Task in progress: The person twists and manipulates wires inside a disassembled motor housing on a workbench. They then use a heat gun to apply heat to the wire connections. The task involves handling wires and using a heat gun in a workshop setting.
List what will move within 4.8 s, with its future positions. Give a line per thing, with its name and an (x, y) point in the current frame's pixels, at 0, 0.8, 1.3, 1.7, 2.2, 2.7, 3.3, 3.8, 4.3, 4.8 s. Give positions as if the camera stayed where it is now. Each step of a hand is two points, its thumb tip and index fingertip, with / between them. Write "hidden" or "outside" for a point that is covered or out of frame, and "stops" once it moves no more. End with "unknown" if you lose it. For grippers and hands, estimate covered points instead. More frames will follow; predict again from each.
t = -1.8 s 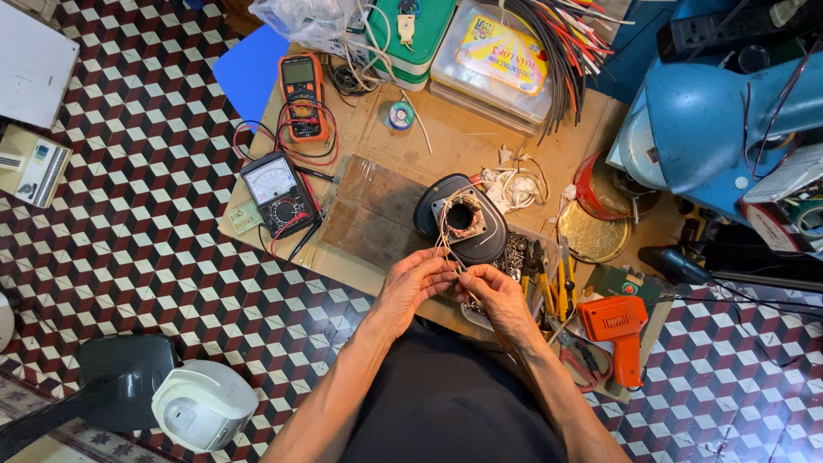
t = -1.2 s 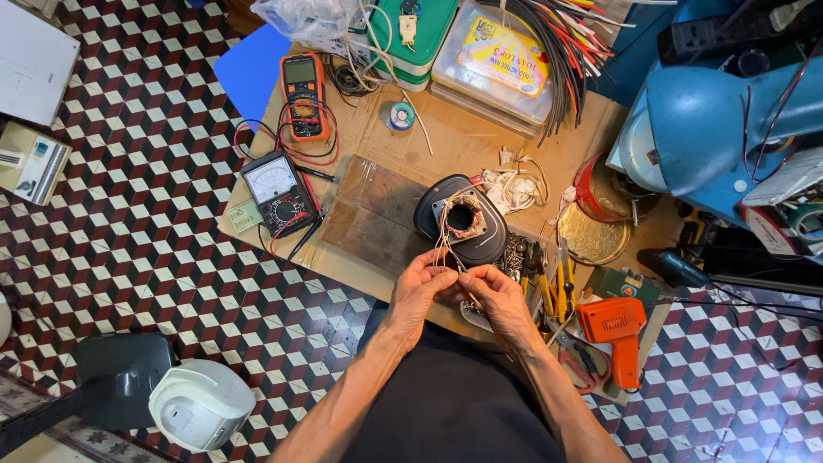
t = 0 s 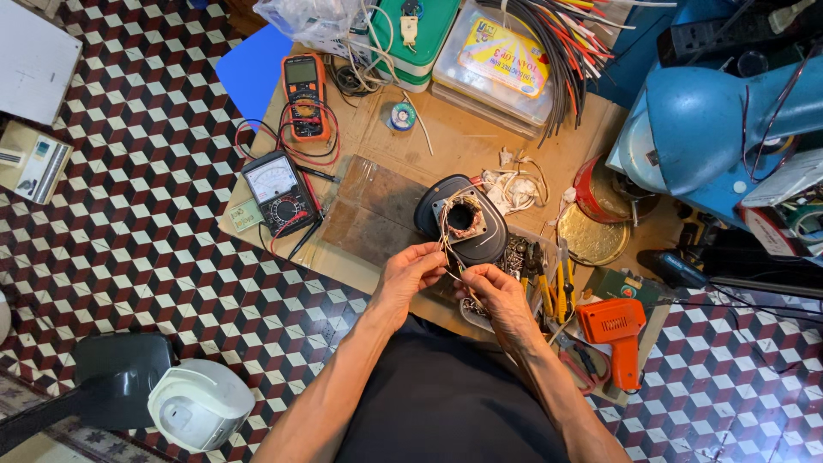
thin motor lead wires: (446, 247) (441, 247) (441, 248) (438, 249) (441, 249) (440, 245) (444, 242) (452, 251) (430, 231) (415, 217)
white power cord: (550, 341) (548, 346) (547, 349) (547, 349) (546, 362) (526, 362) (524, 359) (543, 357) (527, 344) (477, 334)
left hand: (438, 254)/(441, 249) (449, 266)/(450, 264) (450, 269)/(452, 275) (444, 269)/(447, 275) (443, 272)/(448, 275) (450, 268)/(452, 272) (465, 272)/(462, 270) (447, 274)/(457, 274) (426, 235)/(426, 232) (416, 227)/(412, 239)
right hand: (469, 274)/(463, 277) (466, 272)/(458, 276) (466, 270)/(458, 276) (460, 274)/(454, 277) (459, 275)/(456, 272) (609, 247)/(606, 246) (574, 245)/(575, 243) (550, 274)/(548, 266) (472, 296)/(469, 286) (426, 267)/(429, 259)

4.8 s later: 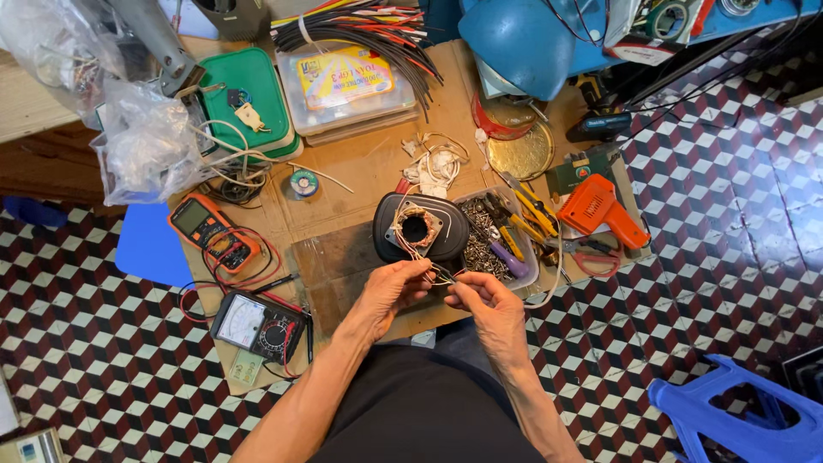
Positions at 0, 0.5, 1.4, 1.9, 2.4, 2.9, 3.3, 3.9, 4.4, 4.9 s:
right hand: (461, 287)/(456, 277) (456, 284)/(455, 275) (444, 284)/(443, 268) (442, 275)/(444, 276) (464, 282)/(459, 273) (465, 279)/(458, 273) (465, 277)/(456, 272) (458, 274)/(450, 271) (447, 270)/(441, 271) (458, 269)/(447, 265)

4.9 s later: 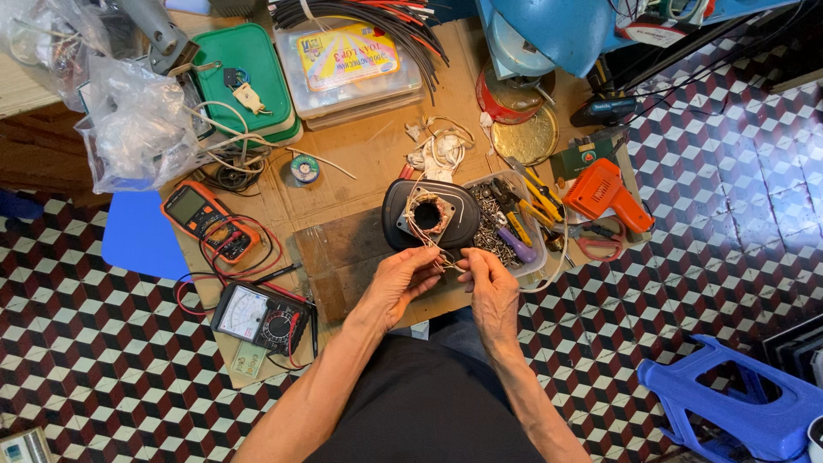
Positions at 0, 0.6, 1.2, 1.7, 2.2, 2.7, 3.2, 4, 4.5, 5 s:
thin motor lead wires: (435, 250) (432, 247) (434, 253) (435, 257) (438, 263) (446, 262) (453, 261) stops
white power cord: (549, 282) (548, 281) (547, 283) (546, 287) (546, 284) (551, 292) (550, 288) (550, 252) stops
left hand: (431, 250)/(433, 256) (426, 247)/(431, 253) (429, 259)/(424, 251) (438, 266)/(440, 256) (442, 266)/(442, 257) (438, 268)/(440, 258) (442, 267)/(444, 258) (446, 265)/(447, 259) stops
right hand: (473, 254)/(460, 251) (447, 266)/(449, 267) (449, 266)/(452, 267) (450, 264)/(455, 264) (473, 268)/(474, 265) (462, 280)/(463, 271) (468, 282)/(468, 277) (458, 278)/(461, 275) (458, 276)/(463, 277) (461, 278)/(473, 259)

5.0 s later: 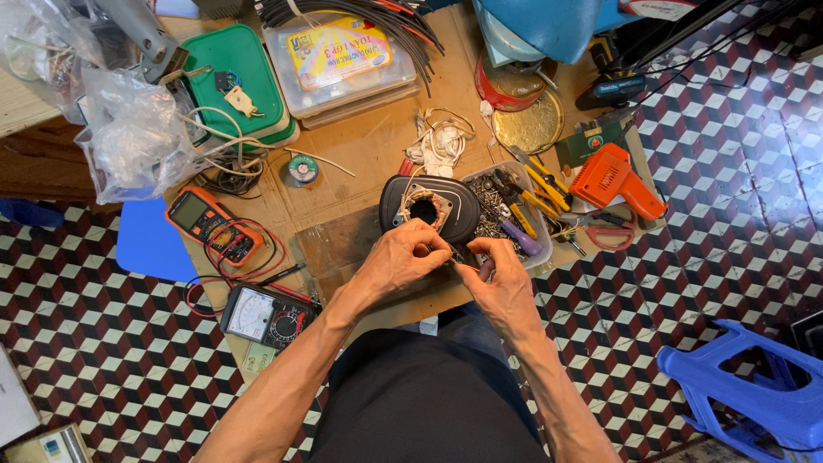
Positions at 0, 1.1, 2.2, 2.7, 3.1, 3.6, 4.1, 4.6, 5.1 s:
left hand: (445, 256)/(442, 254) (444, 251)/(440, 251) (443, 253)/(444, 247) (444, 255)/(447, 246) (447, 256)/(448, 246) (444, 246)/(442, 246) (446, 262)/(457, 238) (445, 264)/(449, 249) (444, 248)/(437, 253)
right hand: (459, 270)/(471, 251) (454, 260)/(457, 261) stops

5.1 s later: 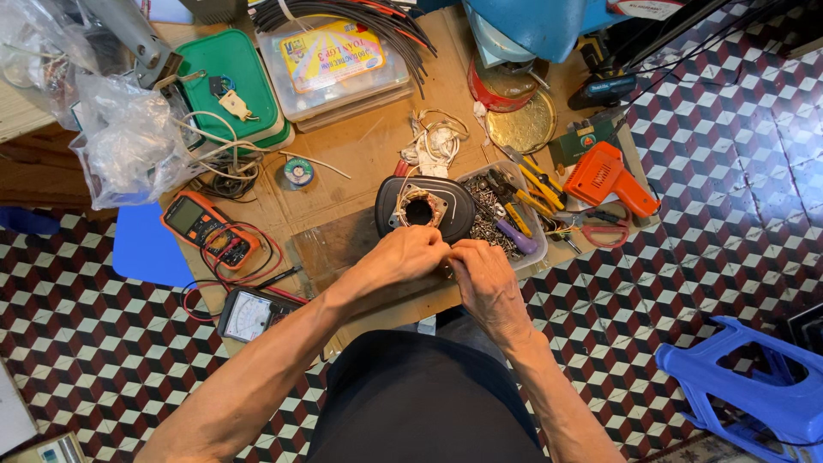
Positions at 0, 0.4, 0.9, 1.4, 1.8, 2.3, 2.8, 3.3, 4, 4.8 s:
thin motor lead wires: (446, 261) (443, 251) (443, 259) (435, 248) (443, 256) (442, 249) (448, 251) (441, 254) stops
left hand: (441, 247)/(434, 253) (433, 253)/(435, 234) (440, 257)/(435, 251) (428, 252)/(432, 267) (439, 269)/(440, 254) (434, 241)/(432, 233) (439, 260)/(438, 252) (437, 247)/(437, 241) stops
right hand: (453, 263)/(455, 254) (453, 261)/(456, 251) (453, 263)/(454, 253) (451, 265)/(452, 256) (453, 263)/(454, 253) (458, 263)/(461, 253) (461, 266)/(462, 257) (448, 272)/(450, 258) (450, 250)/(446, 237) (453, 244)/(452, 247)

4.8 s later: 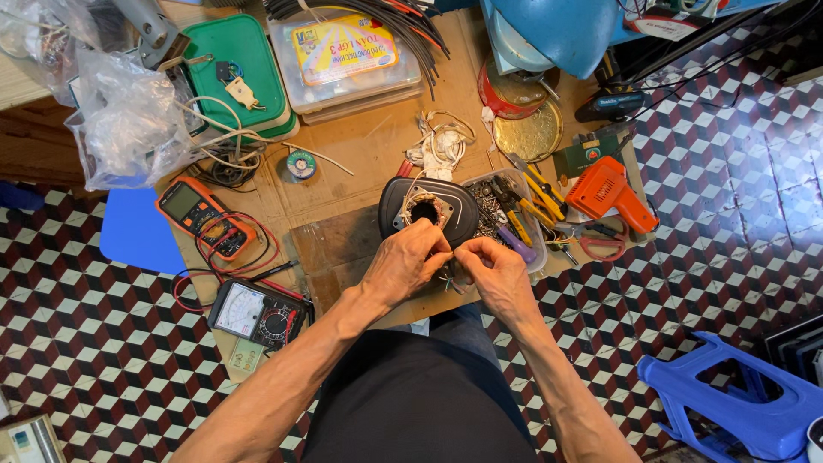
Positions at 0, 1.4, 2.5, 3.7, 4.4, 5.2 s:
left hand: (448, 258)/(441, 250) (451, 253)/(445, 245) (456, 256)/(454, 250) stops
right hand: (461, 252)/(459, 254) (446, 283)/(449, 272) (475, 256)/(472, 255) (469, 259)/(466, 258) stops

